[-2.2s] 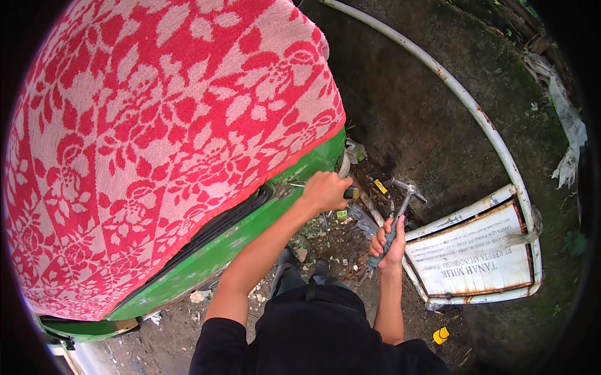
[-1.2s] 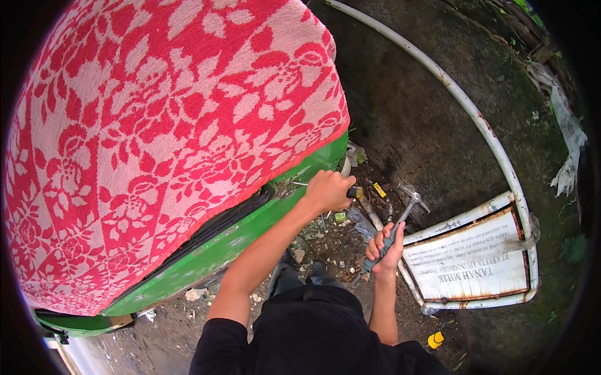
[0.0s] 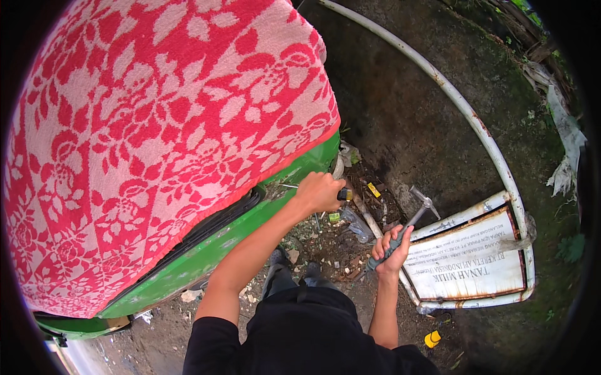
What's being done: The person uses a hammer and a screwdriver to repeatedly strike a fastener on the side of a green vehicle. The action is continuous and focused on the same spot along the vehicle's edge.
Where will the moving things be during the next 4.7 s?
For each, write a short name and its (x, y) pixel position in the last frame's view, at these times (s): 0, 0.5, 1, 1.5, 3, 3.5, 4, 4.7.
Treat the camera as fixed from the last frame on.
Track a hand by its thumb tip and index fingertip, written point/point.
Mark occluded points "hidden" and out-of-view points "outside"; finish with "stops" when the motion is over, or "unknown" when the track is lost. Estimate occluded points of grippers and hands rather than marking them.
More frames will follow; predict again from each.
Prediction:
hammer with grey-green grip: (402, 233) (398, 232) (385, 234) (378, 237) (386, 237) (379, 238) (369, 233) (394, 230)
right hand: (415, 227)/(395, 237) (411, 226)/(391, 234) (394, 225)/(379, 240) (389, 229)/(373, 243) (396, 229)/(379, 242) (389, 231)/(374, 245) (378, 225)/(364, 241) (403, 221)/(384, 232)

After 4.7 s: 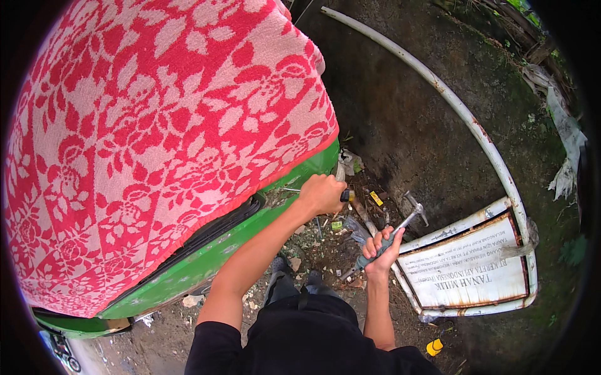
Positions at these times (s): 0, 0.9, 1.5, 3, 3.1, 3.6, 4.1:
hammer with grey-green grip: (392, 237) (378, 234) (386, 234) (376, 234) (365, 237) (384, 232) (387, 233)
screwdriver with black and yellow handle: (318, 193) (315, 192) (315, 193) (314, 194) (302, 193) (316, 195) (316, 196)
left hand: (337, 203)/(335, 194) (333, 202)/(332, 193) (335, 200)/(331, 194) (333, 200)/(331, 193) (324, 195)/(322, 189) (337, 204)/(333, 194) (337, 206)/(334, 194)
right hand: (401, 228)/(382, 239) (390, 224)/(374, 238) (399, 224)/(383, 235) (386, 222)/(371, 237) (375, 225)/(363, 241) (396, 222)/(381, 237) (400, 222)/(384, 237)

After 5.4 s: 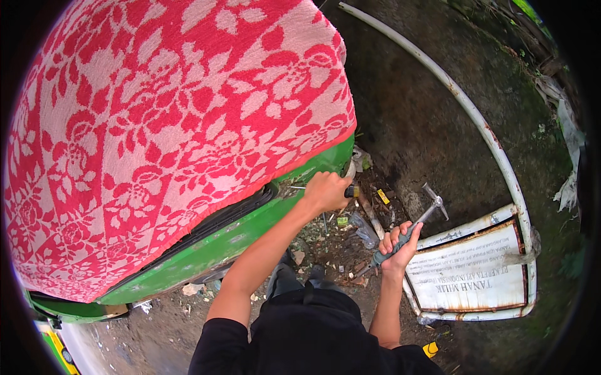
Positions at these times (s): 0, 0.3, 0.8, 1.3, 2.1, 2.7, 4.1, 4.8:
hammer with grey-green grip: (409, 232) (379, 236) (389, 237) (387, 235) (367, 240) (391, 238) (400, 238) (388, 247)
right hand: (422, 224)/(403, 232) (391, 225)/(375, 240) (401, 228)/(384, 242) (398, 225)/(382, 240) (379, 230)/(362, 248) (404, 230)/(386, 242) (412, 230)/(395, 242) (398, 238)/(382, 251)

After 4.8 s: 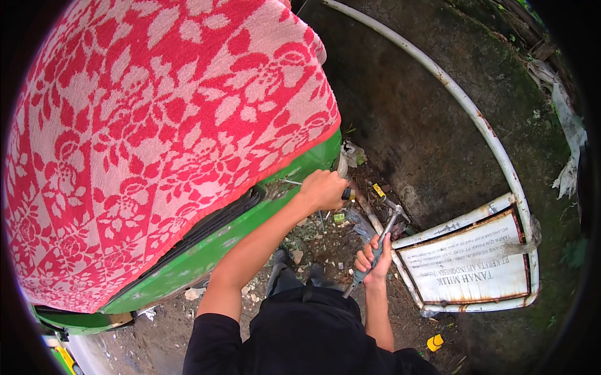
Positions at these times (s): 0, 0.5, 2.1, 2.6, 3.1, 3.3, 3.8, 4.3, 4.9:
hammer with grey-green grip: (380, 244) (362, 241) (370, 240) (363, 237) (356, 240) (368, 239) (368, 244) (359, 256) (347, 270)
screwdriver with black and yellow handle: (319, 188) (318, 190) (315, 191) (315, 188) (306, 189) (311, 190) (318, 190) (315, 195) (317, 203)
left hand: (337, 199)/(335, 193) (336, 201)/(333, 195) (332, 203)/(328, 198) (332, 199)/(328, 193) (327, 200)/(324, 194) (330, 201)/(326, 195) (339, 208)/(340, 191) (332, 209)/(342, 206) (326, 224)/(331, 220)
right hand: (390, 234)/(375, 248) (372, 231)/(358, 247) (381, 232)/(365, 243) (373, 227)/(360, 241) (365, 229)/(354, 245) (378, 228)/(366, 242) (379, 234)/(366, 247) unknown

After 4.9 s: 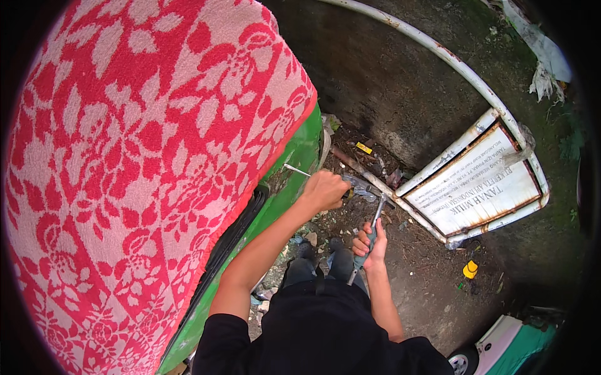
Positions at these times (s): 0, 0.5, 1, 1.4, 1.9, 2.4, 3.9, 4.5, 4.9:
hammer with grey-green grip: (372, 232) (359, 246) (363, 251) (361, 249) (351, 244) (349, 236) (362, 244) (364, 240) (366, 238)
left hand: (334, 196)/(338, 190) (327, 199)/(329, 193) (325, 199)/(328, 193) (324, 198)/(325, 193) (320, 199)/(321, 195) (323, 194)/(324, 191) (331, 198)/(337, 190) (331, 194)/(337, 185) (328, 193)/(335, 186)
right hand: (381, 218)/(370, 233) (367, 233)/(360, 246) (375, 239)/(365, 248) (371, 237)/(362, 247) (357, 231)/(351, 241) (356, 225)/(351, 239) (369, 233)/(364, 245) (372, 230)/(364, 244) (375, 228)/(366, 242)

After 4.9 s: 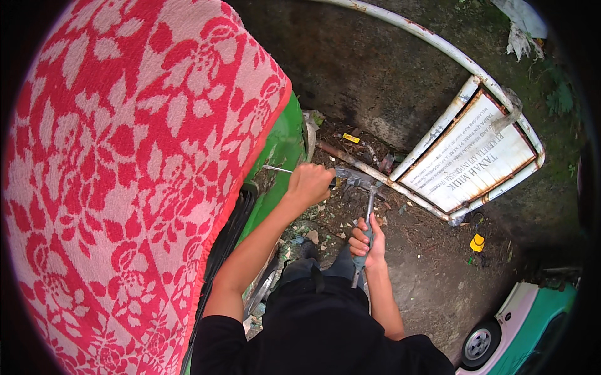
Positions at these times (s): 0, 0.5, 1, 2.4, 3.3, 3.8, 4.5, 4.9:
hammer with grey-green grip: (367, 225) (368, 224) (376, 218) (366, 219) (352, 225) (361, 236) (363, 232) (359, 235)
left hand: (321, 185)/(326, 176) (323, 179)/(325, 172) (325, 180)/(326, 174) (318, 184)/(318, 181) (315, 192)/(314, 188) stops
right hand: (374, 214)/(368, 229) (376, 210)/(367, 226) (381, 202)/(372, 216) (371, 205)/(367, 217) (355, 213)/(355, 228) (363, 220)/(359, 228) (365, 219)/(362, 230) (360, 220)/(358, 228)

